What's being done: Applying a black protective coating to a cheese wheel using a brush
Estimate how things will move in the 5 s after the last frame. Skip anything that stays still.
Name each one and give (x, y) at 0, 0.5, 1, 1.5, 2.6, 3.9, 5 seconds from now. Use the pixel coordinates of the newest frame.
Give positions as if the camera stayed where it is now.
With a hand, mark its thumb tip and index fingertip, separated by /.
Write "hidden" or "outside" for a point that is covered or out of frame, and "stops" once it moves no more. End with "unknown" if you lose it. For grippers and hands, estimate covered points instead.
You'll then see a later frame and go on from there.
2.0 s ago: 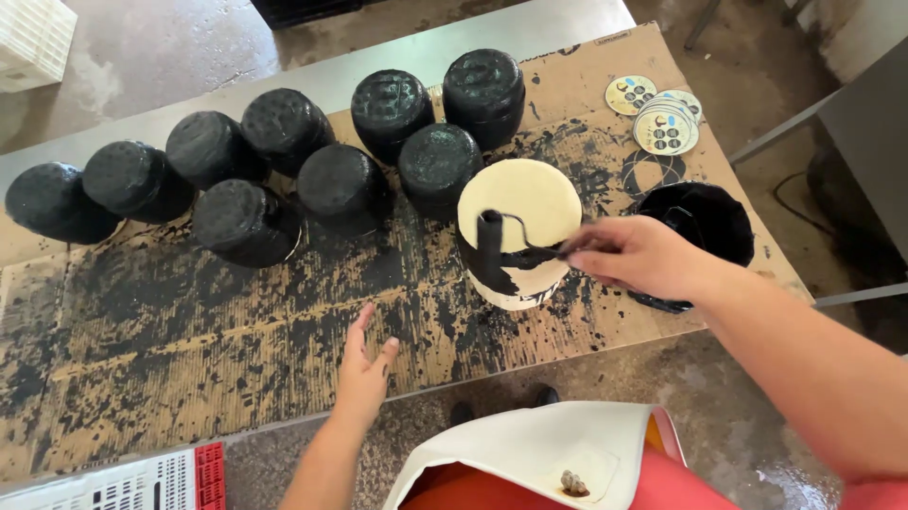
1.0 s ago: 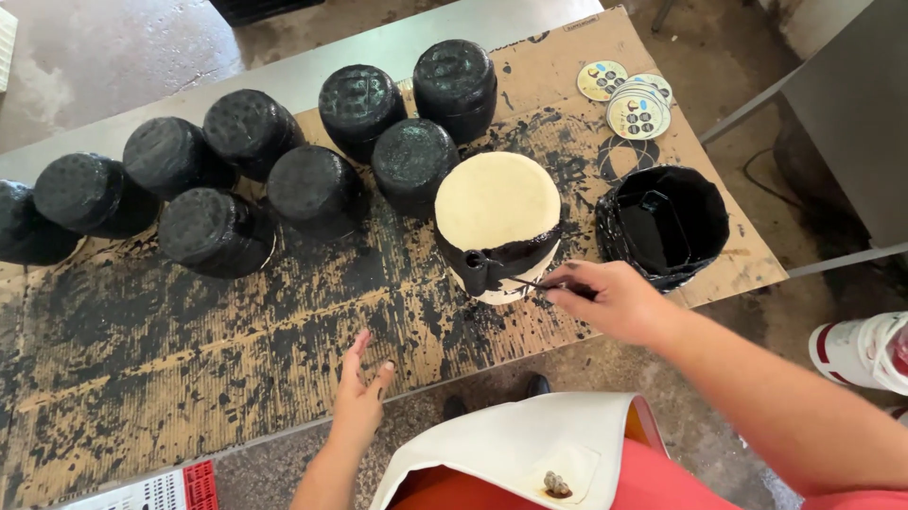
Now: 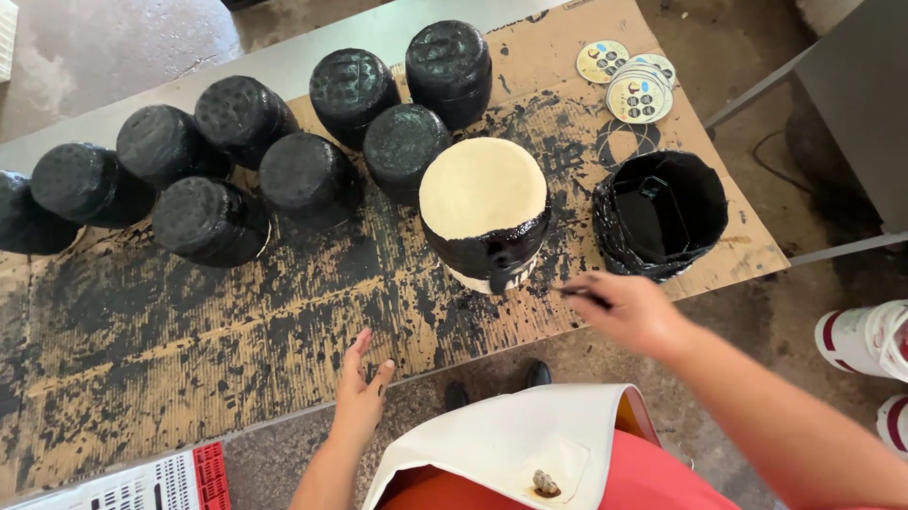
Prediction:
small black paint roller: (499, 272) (550, 240) (514, 281) (523, 275) (531, 261) (458, 225) (416, 190)
left hand: (389, 359)/(367, 329) (399, 358)/(378, 330) (407, 365)/(385, 337) (419, 368)/(397, 341) (423, 364)/(400, 338) (447, 364)/(424, 339) (369, 336)/(359, 307)
right hand: (574, 302)/(565, 287) (612, 289)/(607, 279) (572, 318)/(565, 303) (581, 314)/(573, 298) (597, 298)/(589, 284) (553, 246)/(536, 233) (485, 199)/(494, 199)

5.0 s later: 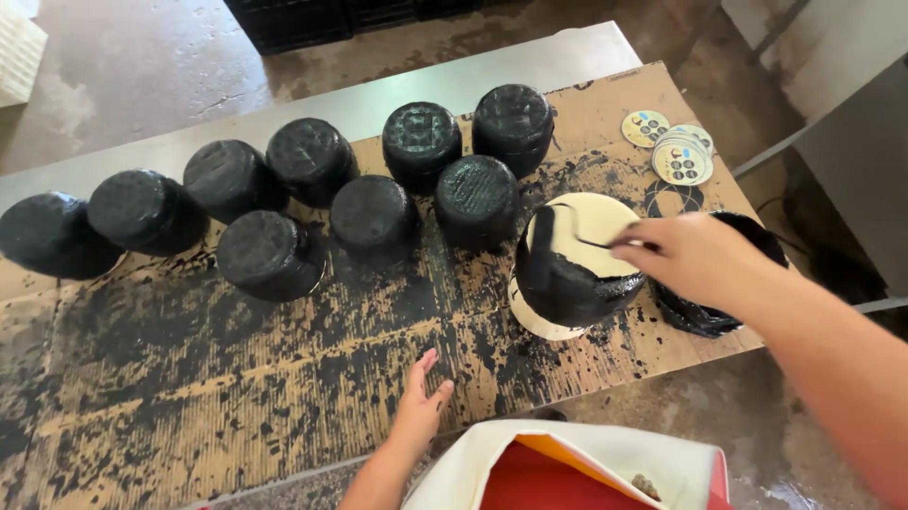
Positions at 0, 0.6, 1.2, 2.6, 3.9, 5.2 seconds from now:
small black paint roller: (541, 241) (521, 224) (532, 204) (584, 201) (625, 253) (631, 228)
left hand: (450, 382)/(434, 351) (434, 376)/(421, 347) (456, 372)/(430, 360) (457, 369)/(433, 340) (464, 353)/(447, 328) (480, 342)/(458, 321)
right hand: (620, 253)/(618, 253) (602, 204)/(595, 200) (601, 165)/(597, 172) (686, 213)/(663, 202) (754, 287)/(708, 257) (693, 296)/(693, 281)

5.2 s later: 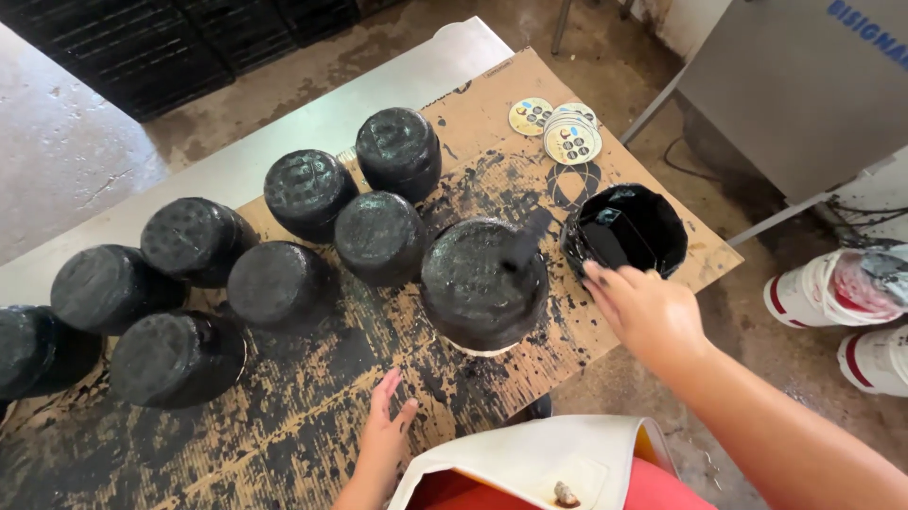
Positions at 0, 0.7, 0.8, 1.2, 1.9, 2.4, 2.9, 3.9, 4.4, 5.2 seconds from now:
small black paint roller: (526, 239) (443, 260) (443, 262) (476, 232) (525, 342) (469, 351) (540, 340) (565, 293) (516, 349) (626, 268)
left hand: (414, 394)/(392, 373) (389, 419)/(376, 390) (384, 419)/(372, 390) (371, 425)/(361, 397) (368, 432)/(359, 400) (358, 441)/(351, 410) (372, 429)/(364, 399) (413, 433)/(391, 407) (429, 428)/(404, 400) (417, 404)/(395, 383)
right hand: (599, 292)/(596, 275) (569, 289)/(520, 260) (566, 290)/(516, 261) (555, 255)/(556, 244) (589, 389)/(594, 384) (521, 393)/(521, 381) (601, 377)/(597, 371) (647, 320)/(630, 299) (596, 361)/(581, 356) (651, 330)/(656, 317)

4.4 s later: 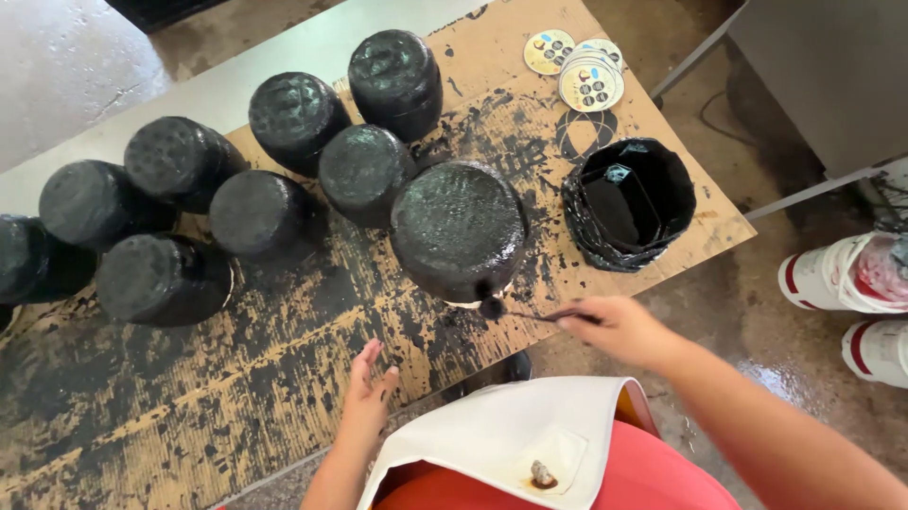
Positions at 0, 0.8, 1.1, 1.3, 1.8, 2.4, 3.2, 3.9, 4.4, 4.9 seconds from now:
small black paint roller: (490, 302) (623, 229) (633, 242) (638, 237) (635, 241) (626, 236) hidden hidden hidden hidden
black-coated cheese wheel: (458, 231) (458, 231) (458, 231) (458, 231) (458, 231) (460, 229) (486, 215) (337, 311) (113, 401) (80, 356)
left hand: (395, 369)/(375, 339) (380, 345)/(364, 322) (358, 283)/(390, 278) (370, 266)/(418, 261) (371, 266)/(413, 263) (372, 257)/(416, 255) (372, 244)/(422, 240) (234, 354)/(270, 339) (11, 425)/(61, 398) outside/(54, 335)
right hand: (570, 322)/(557, 315) (639, 296)/(648, 283) (631, 301)/(641, 285) (634, 299)/(641, 282) (623, 297)/(635, 280) (622, 307)/(639, 284) (536, 195)/(524, 208) (398, 273)/(399, 280) (186, 359)/(185, 366) (138, 337)/(145, 329)

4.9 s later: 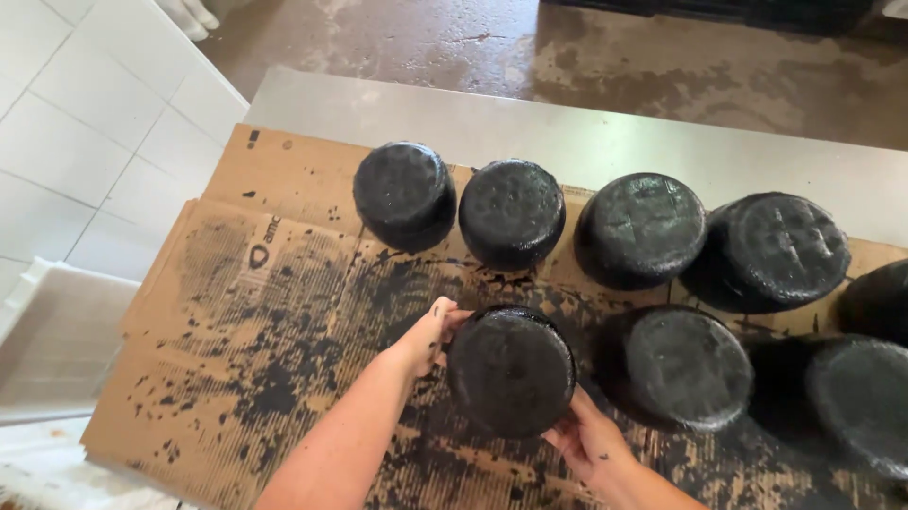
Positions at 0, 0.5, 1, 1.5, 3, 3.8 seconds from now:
black-coated cheese wheel: (511, 371) (506, 345) (468, 329) stops
black-coated cheese wheel: (880, 300) (880, 300) (880, 300) (880, 300) outside outside
left hand: (450, 304)/(484, 317) (445, 289)/(457, 302) (554, 356)/(556, 327) outside outside outside
right hand: (560, 386)/(556, 372) (575, 388)/(568, 388) outside outside outside outside

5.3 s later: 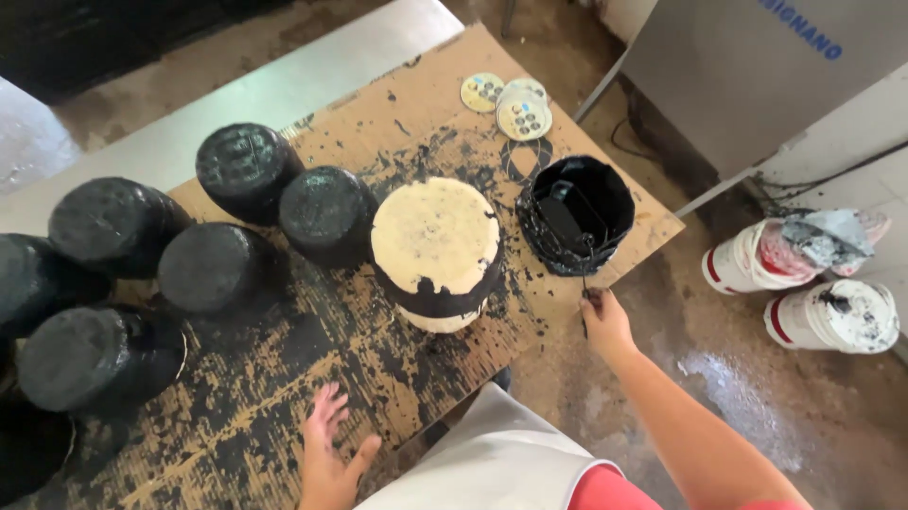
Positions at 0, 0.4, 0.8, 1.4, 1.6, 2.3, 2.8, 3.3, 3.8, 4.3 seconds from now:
small black paint roller: (563, 227) (580, 199) (574, 208) (572, 200) (570, 211) (590, 186) (588, 211) (544, 198) (468, 237) (465, 249)
left hand: (375, 426)/(328, 384) (408, 410)/(358, 384) (451, 390)/(397, 377) (477, 383)/(424, 364) (483, 380)/(429, 361) (489, 378)/(433, 360) (490, 380)/(435, 360) (465, 393)/(414, 369) (408, 446)/(358, 426) (388, 449)/(344, 423)
right hand: (585, 301)/(589, 295) (635, 222)/(627, 216) (615, 204)/(609, 210) (630, 196)/(617, 200) (609, 203)/(601, 205) (652, 201)/(639, 200) (649, 217)/(635, 210) (638, 197)/(619, 184) (549, 223)/(524, 211) (545, 241)/(532, 231)

